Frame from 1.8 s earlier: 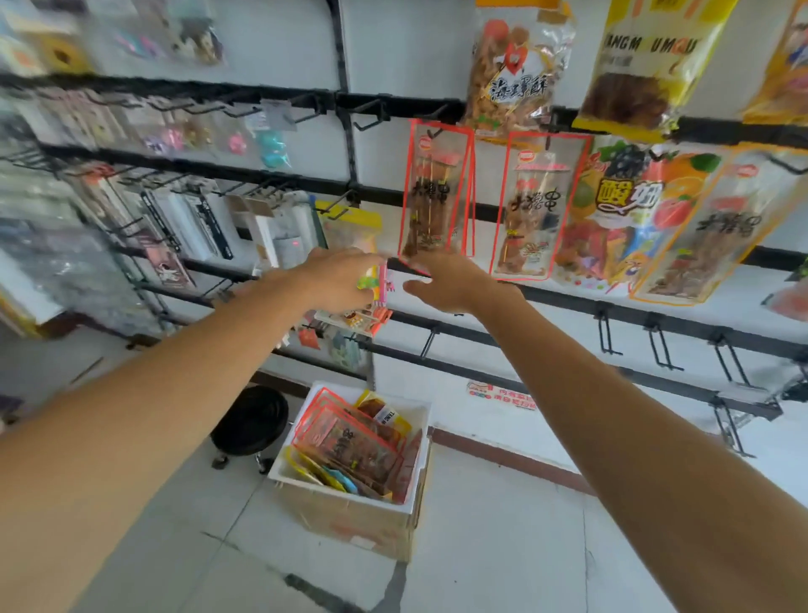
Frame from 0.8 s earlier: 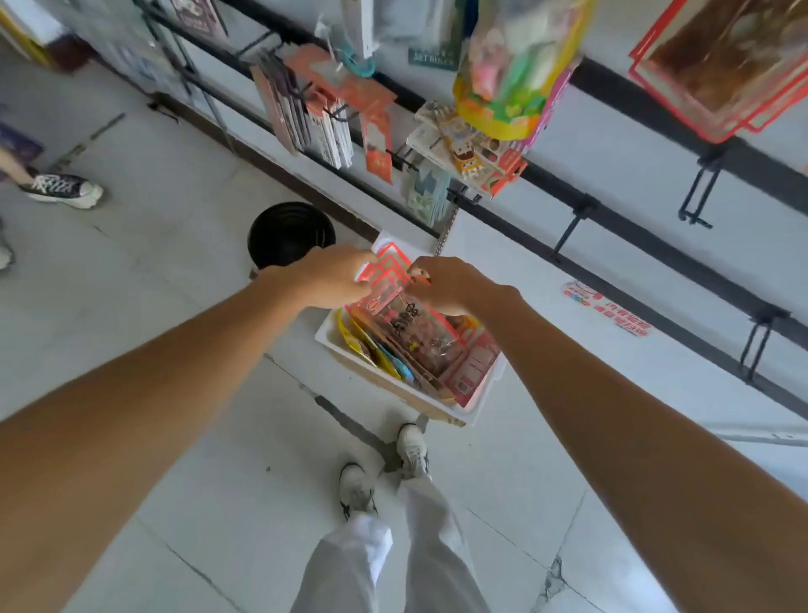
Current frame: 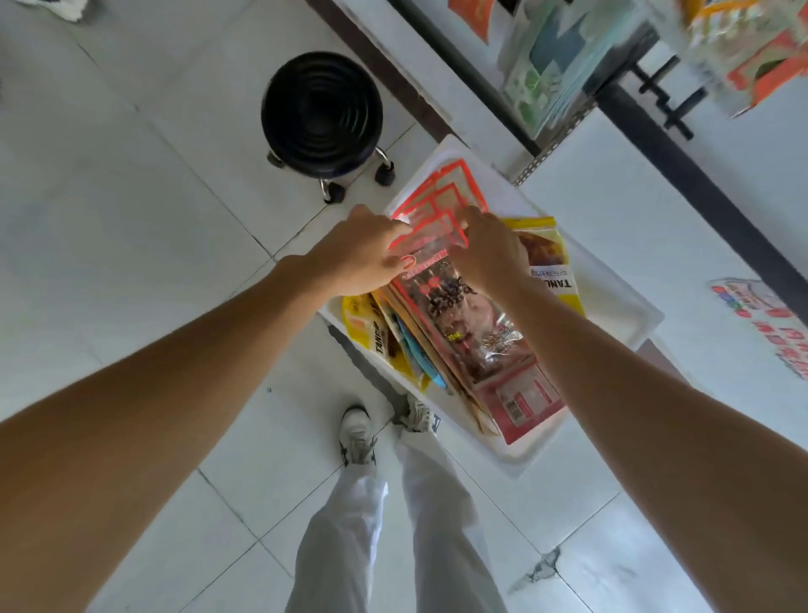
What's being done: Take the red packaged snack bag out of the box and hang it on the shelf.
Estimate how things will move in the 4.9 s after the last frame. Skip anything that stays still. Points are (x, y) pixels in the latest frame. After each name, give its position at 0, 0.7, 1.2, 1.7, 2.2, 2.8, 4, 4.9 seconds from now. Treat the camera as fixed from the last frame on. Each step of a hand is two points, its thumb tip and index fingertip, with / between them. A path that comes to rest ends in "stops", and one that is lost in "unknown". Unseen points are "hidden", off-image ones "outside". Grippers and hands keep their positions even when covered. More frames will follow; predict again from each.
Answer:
red-bordered clear snack bag: (460, 303) (495, 299) hidden hidden hidden hidden hidden hidden
left hand: (398, 257)/(406, 224) (406, 260)/(421, 182) unknown
right hand: (453, 238)/(460, 213) (529, 231)/(521, 233) unknown

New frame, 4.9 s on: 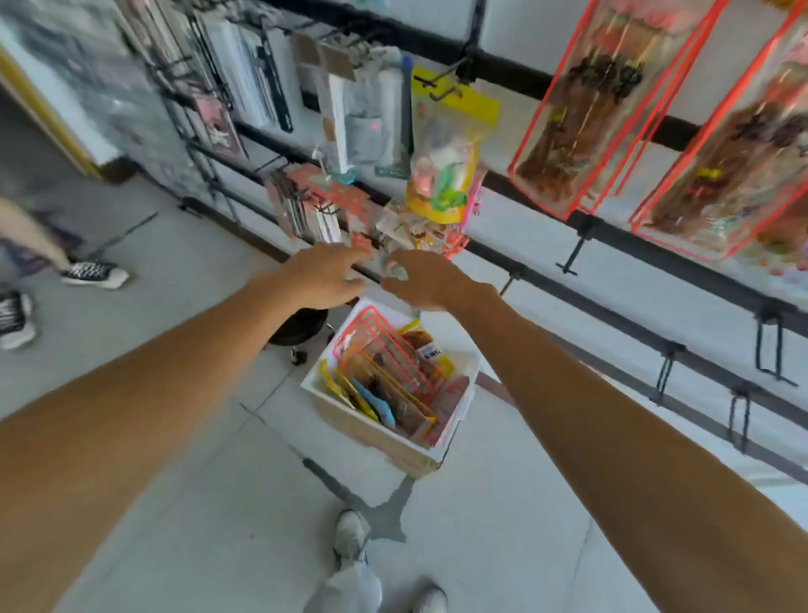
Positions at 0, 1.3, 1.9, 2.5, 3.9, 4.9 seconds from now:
red-bordered clear snack bag: (389, 355) (380, 344) (449, 237) (693, 198) (757, 156) (753, 146)
left hand: (364, 279)/(375, 255) (348, 348)/(351, 318) (433, 218)/(436, 207) (724, 142)/(725, 132) (750, 125)/outside (711, 181)/(772, 127)
right hand: (381, 280)/(388, 261) (379, 323)/(376, 324) (474, 197)/(468, 188) outside outside (797, 155)/(780, 159)

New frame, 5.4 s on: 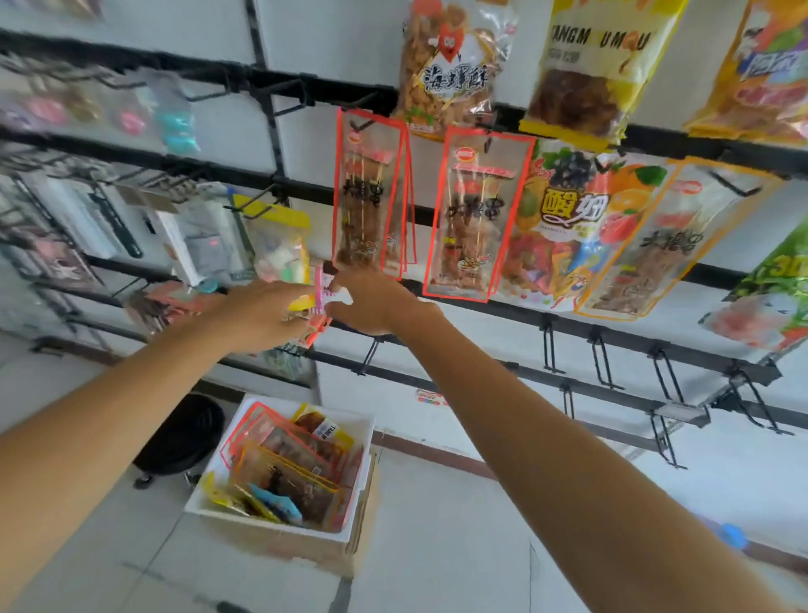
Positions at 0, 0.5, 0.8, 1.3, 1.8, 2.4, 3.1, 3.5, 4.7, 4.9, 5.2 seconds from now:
red-bordered clear snack bag: (285, 445) (285, 445) (285, 445) (281, 447) (280, 435) (259, 348) (337, 254) (455, 264) (469, 222) (468, 225) (478, 225)
left hand: (306, 318)/(315, 286) (196, 375)/(206, 347) (222, 435)/(229, 415) (248, 461)/(251, 437) (243, 451)/(243, 426) (237, 359)/(230, 347) (317, 262)/(321, 254) (431, 268)/(438, 264) (445, 197)/(478, 143) (444, 200)/(476, 144) (452, 200)/(479, 150)
right hand: (326, 305)/(331, 288) (227, 370)/(235, 353) (248, 419)/(252, 413) (278, 434)/(280, 423) (275, 414)/(276, 415) (267, 327)/(268, 328) (376, 147)/(399, 129) (495, 153)/(497, 161) (497, 140)/(501, 154) (496, 136)/(499, 150) (500, 141)/(499, 141)

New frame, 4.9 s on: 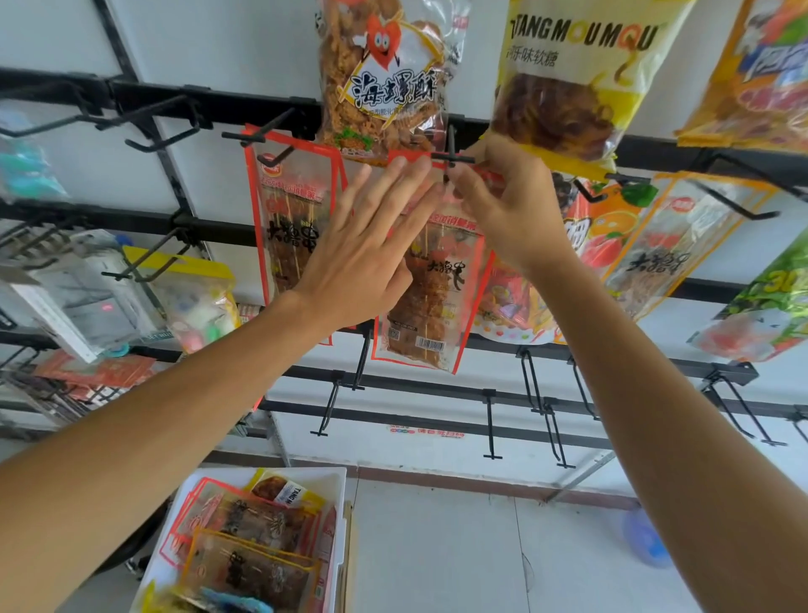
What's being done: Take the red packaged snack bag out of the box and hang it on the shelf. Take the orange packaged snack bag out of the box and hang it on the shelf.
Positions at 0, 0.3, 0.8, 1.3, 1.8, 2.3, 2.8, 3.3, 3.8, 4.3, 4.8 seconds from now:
red-bordered clear snack bag: (432, 276) (442, 269) (431, 257) (450, 246) stops
orange-bordered clear snack bag: (250, 573) (250, 573) (250, 573) (250, 573) (250, 573) (250, 573) (250, 573) (245, 566) (192, 507) (131, 435) (342, 389)
left hand: (397, 246)/(431, 174) (407, 242)/(434, 178) (421, 239)/(440, 171) (395, 292)/(418, 240) (240, 416)/(246, 384) (151, 550)/(155, 518) (171, 562)/(179, 540) (196, 571)/(199, 548) (166, 526)/(151, 517) (118, 412)/(118, 409) (317, 348)/(322, 337)
right hand: (456, 165)/(461, 181) (460, 166)/(458, 165) (469, 222)/(465, 192) (447, 299)/(449, 259) (277, 402)/(281, 368) (191, 533)/(196, 502) (224, 529)/(230, 521) (229, 545)/(239, 538) (208, 483)/(208, 487) (154, 397)/(162, 393) (343, 287)/(342, 293)

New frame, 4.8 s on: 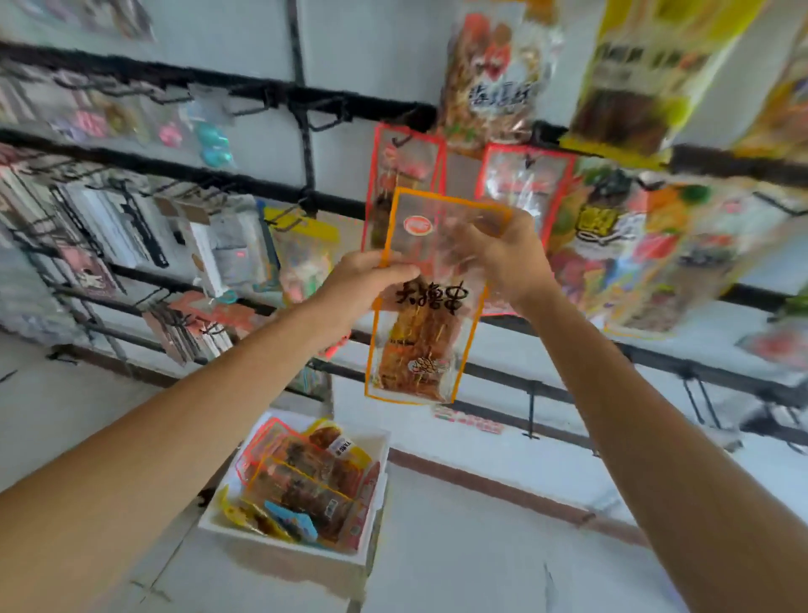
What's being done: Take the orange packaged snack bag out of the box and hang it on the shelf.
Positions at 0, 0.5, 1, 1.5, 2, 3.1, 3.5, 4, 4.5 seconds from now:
orange-bordered clear snack bag: (432, 300) outside outside (745, 280) (723, 274) (727, 262) stops
left hand: (415, 272)/(420, 265) outside outside (724, 262)/(782, 210) (712, 256)/(761, 209) (698, 299)/(697, 283) (541, 353)/(537, 323) (296, 427)/(289, 393) (223, 440)/(221, 414)
right hand: (446, 223)/(444, 229) outside outside outside (783, 203)/(772, 207) (752, 300)/(739, 294) (590, 371)/(578, 345) (343, 414)/(341, 389) (260, 423)/(260, 402)

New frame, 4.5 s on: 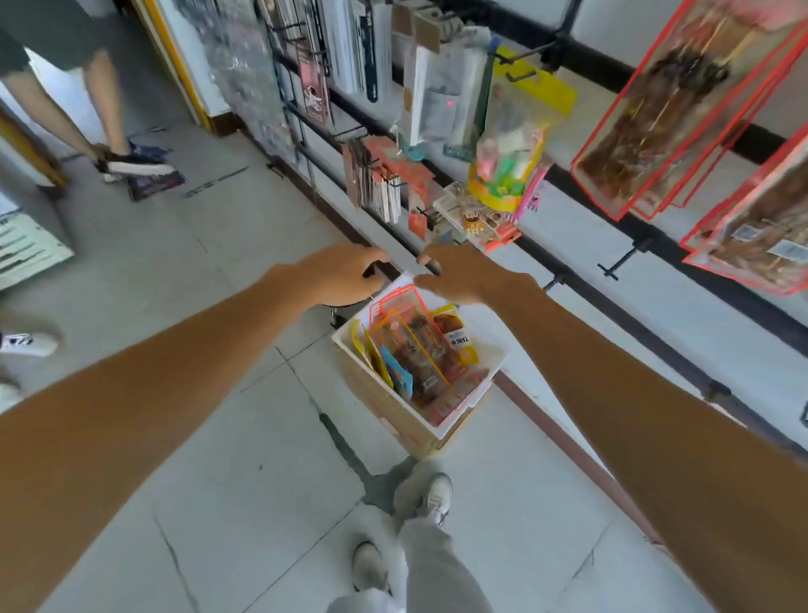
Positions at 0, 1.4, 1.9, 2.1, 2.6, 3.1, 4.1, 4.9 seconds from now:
orange-bordered clear snack bag: (412, 354) (413, 338) (437, 242) (448, 188) (509, 89) (661, 136) outside outside
left hand: (381, 276)/(385, 253) (376, 311)/(378, 301) (400, 243)/(400, 239) (425, 186)/(429, 186) (487, 54)/(491, 56) (658, 66)/(660, 76) unknown
right hand: (416, 276)/(420, 258) (408, 303)/(410, 307) (445, 207)/(436, 198) (466, 135)/(457, 128) outside outside unknown

